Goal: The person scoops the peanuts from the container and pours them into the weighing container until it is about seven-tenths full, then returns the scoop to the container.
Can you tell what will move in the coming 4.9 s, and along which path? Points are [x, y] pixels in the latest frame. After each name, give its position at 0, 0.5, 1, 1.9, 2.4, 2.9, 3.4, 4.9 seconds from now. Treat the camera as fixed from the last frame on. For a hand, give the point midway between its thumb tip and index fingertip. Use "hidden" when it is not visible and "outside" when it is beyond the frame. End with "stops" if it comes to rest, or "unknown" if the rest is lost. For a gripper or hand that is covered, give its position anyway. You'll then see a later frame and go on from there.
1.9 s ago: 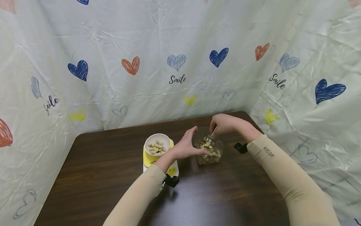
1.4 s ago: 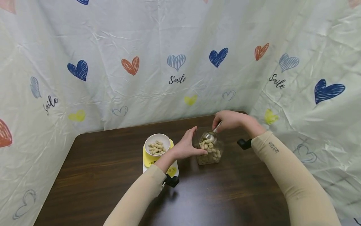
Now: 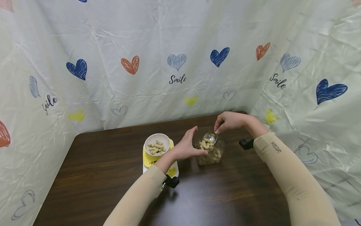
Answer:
metal scoop: [210, 138] [211, 138] [211, 137] [213, 136] [213, 136] [213, 134] [212, 133] [219, 129]
right hand: [221, 132] [221, 131] [222, 130] [225, 130] [224, 129] [223, 128] [224, 126] [232, 124]

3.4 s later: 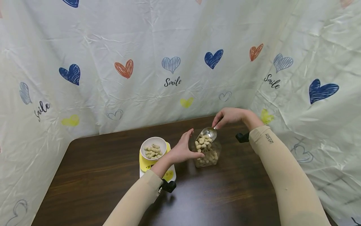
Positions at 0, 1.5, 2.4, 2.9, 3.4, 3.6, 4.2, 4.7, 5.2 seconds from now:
metal scoop: [208, 134] [215, 130] [197, 131] [179, 133] [169, 136] [169, 135] [171, 133] [185, 128] [205, 123]
left hand: [203, 141] [202, 141] [163, 141] [150, 148] [152, 149] [153, 149] [154, 149] [158, 143] [182, 142]
right hand: [219, 128] [228, 125] [212, 127] [194, 128] [183, 131] [183, 130] [186, 128] [202, 123] [222, 118]

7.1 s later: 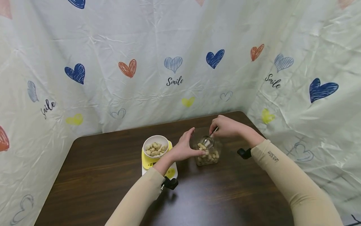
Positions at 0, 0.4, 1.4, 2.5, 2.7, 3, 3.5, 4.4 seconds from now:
metal scoop: [206, 142] [207, 139] [209, 134] [211, 134] [211, 134] [212, 133] [214, 132] [211, 127]
right hand: [215, 137] [217, 132] [220, 127] [222, 128] [223, 128] [224, 127] [227, 126] [226, 122]

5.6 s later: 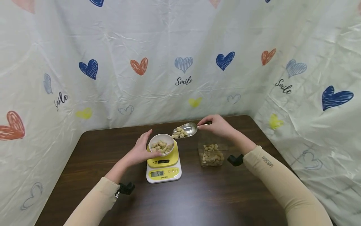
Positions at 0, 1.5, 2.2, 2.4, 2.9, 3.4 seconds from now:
metal scoop: [188, 130] [183, 129] [200, 123] [213, 120] [222, 132] [216, 140]
right hand: [203, 127] [197, 125] [216, 120] [230, 117] [237, 126] [229, 134]

